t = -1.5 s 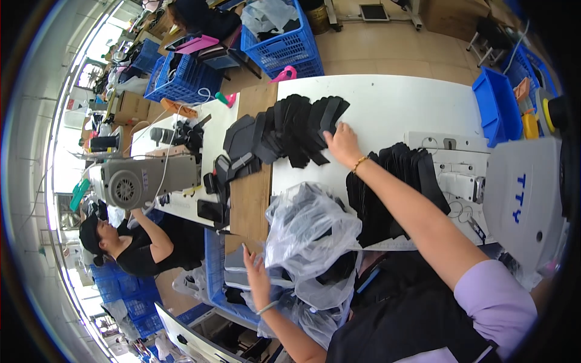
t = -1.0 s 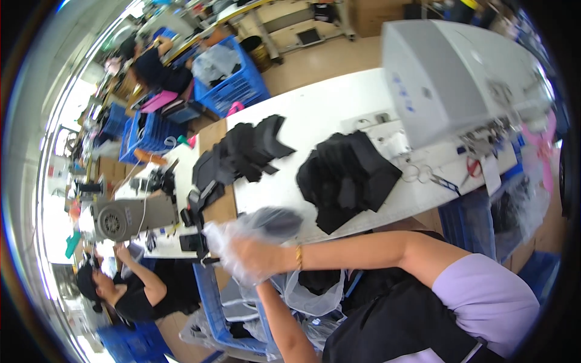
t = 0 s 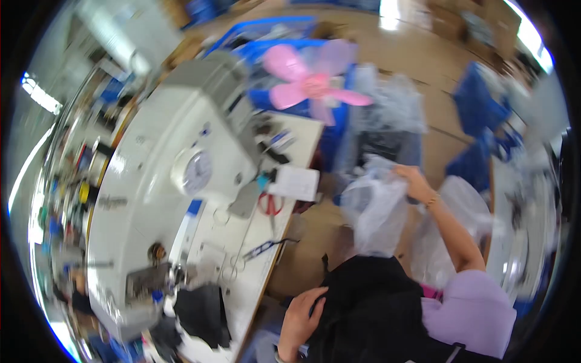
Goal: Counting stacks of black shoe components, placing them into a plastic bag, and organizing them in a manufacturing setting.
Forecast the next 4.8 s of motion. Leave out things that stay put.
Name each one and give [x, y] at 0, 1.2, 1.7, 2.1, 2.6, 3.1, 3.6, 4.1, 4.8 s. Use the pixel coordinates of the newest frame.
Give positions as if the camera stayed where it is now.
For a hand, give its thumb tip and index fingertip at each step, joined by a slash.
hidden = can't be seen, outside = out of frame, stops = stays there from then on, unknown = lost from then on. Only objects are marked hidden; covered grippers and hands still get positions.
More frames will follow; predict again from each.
stack of large black fabric panels: [203, 314] [206, 305] [228, 314] [248, 280] outside outside outside outside outside
thin dark rubber bands: [232, 268] [232, 268] [232, 268] [232, 268] [232, 268] [232, 268] [232, 268] [229, 268] [173, 285]
left hand: [326, 299]/[327, 287] [197, 310]/[202, 305] [240, 331]/[242, 328] [251, 296]/[257, 293] [240, 362]/[246, 356] outside outside outside outside
right hand: [403, 184]/[396, 175] [215, 283]/[222, 283] [238, 306]/[237, 295] [282, 287]/[280, 266] [305, 344]/[282, 329] outside [243, 209]/[241, 201] [249, 252]/[253, 244] [183, 265]/[187, 262]

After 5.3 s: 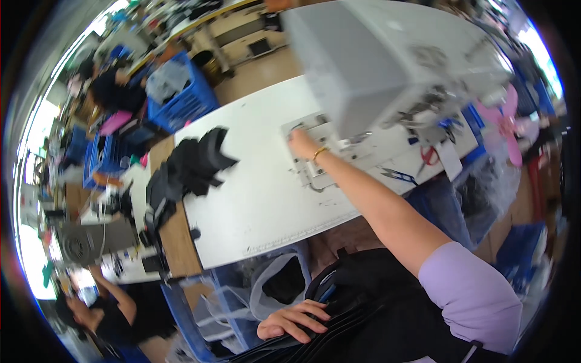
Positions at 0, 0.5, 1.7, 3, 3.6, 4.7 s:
stack of large black fabric panels: [322, 338] [358, 301] [426, 222] [375, 152] [391, 135] hidden
thin dark rubber bands: [294, 132] [433, 219] hidden hidden hidden hidden
left hand: [279, 332]/[309, 341] [366, 262]/[387, 286] [448, 218]/[455, 223] [365, 131]/[372, 130] [369, 144]/[347, 142] [464, 209]/[462, 213]
right hand: [291, 141]/[294, 139] [401, 223]/[398, 222] [466, 239]/[465, 191] [386, 122]/[393, 114] [401, 110]/[401, 104] [471, 209]/[470, 209]

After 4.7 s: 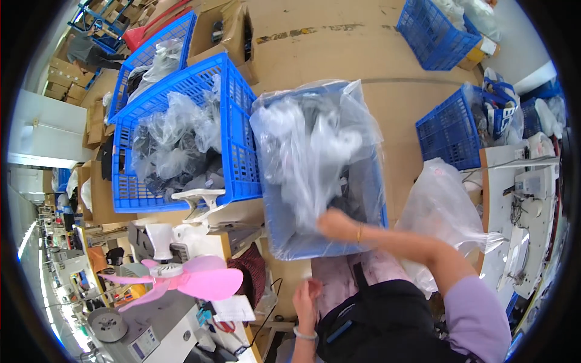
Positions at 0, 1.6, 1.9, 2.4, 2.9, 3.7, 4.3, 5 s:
large clear plastic bag of black pieces: [309, 150] [293, 58] [285, 55] hidden hidden hidden outside outside
left hand: [305, 283]/[311, 281] [214, 41]/[178, 24] [147, 4]/outside unknown
right hand: [324, 230]/[324, 228] [334, 123]/[314, 111] [356, 131]/[350, 141] [469, 169]/[453, 186] unknown

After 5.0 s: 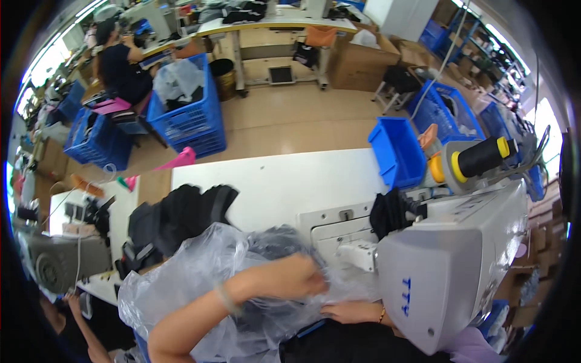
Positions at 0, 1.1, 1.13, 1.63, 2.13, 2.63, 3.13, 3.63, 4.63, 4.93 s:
large clear plastic bag of black pieces: [231, 286] [184, 322] [184, 322] [211, 332] [213, 324] [227, 301] [240, 295] [240, 296] [223, 309] [231, 321]
small blue plastic parts bin: [398, 152] [247, 183] [269, 182] [248, 191] stops
bunch of small black shoe pieces: hidden hidden hidden [258, 299] [258, 299] [258, 290] [267, 293] [272, 291] [280, 291] [270, 304]
left hand: [321, 282]/[313, 280] [247, 203]/[244, 200] [253, 202]/[250, 200] [226, 305]/[226, 298] [189, 339]/[175, 314] [263, 317]/[254, 301] [261, 306]/[250, 292] [274, 301]/[268, 289] [237, 325]/[236, 306] outside
right hand: [330, 317]/[321, 314] [301, 319]/[291, 320] [300, 316]/[290, 317] [271, 273]/[256, 248] [246, 284]/[247, 257] [251, 285]/[249, 248] [270, 297]/[264, 254] [286, 299]/[275, 262] [292, 302]/[274, 273] [293, 306]/[276, 283]

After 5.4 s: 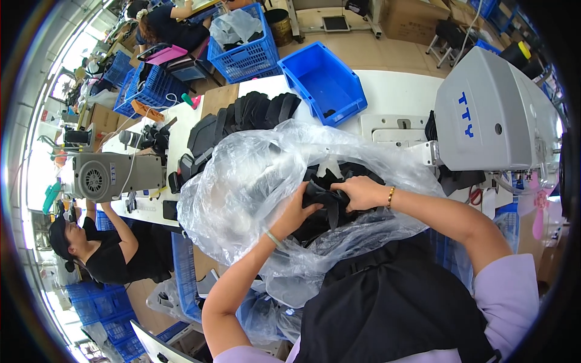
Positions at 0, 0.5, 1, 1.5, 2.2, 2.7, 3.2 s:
large clear plastic bag of black pieces: [295, 200] [285, 190] [297, 196] stops
bunch of small black shoe pieces: [327, 198] [320, 184] [326, 158] [315, 96] [319, 74] [324, 81] [330, 86]
left hand: [322, 207]/[310, 180] [266, 150]/[266, 135] [276, 160]/[281, 150] [295, 98]/[284, 84] [306, 69]/[302, 62] [313, 71]/[307, 58] [328, 77]/[322, 63]
right hand: [350, 212]/[335, 190] [355, 199]/[339, 173] [352, 175]/[341, 148] [343, 121]/[337, 100] [330, 86]/[332, 69] [325, 98]/[337, 70] [357, 104]/[372, 89]

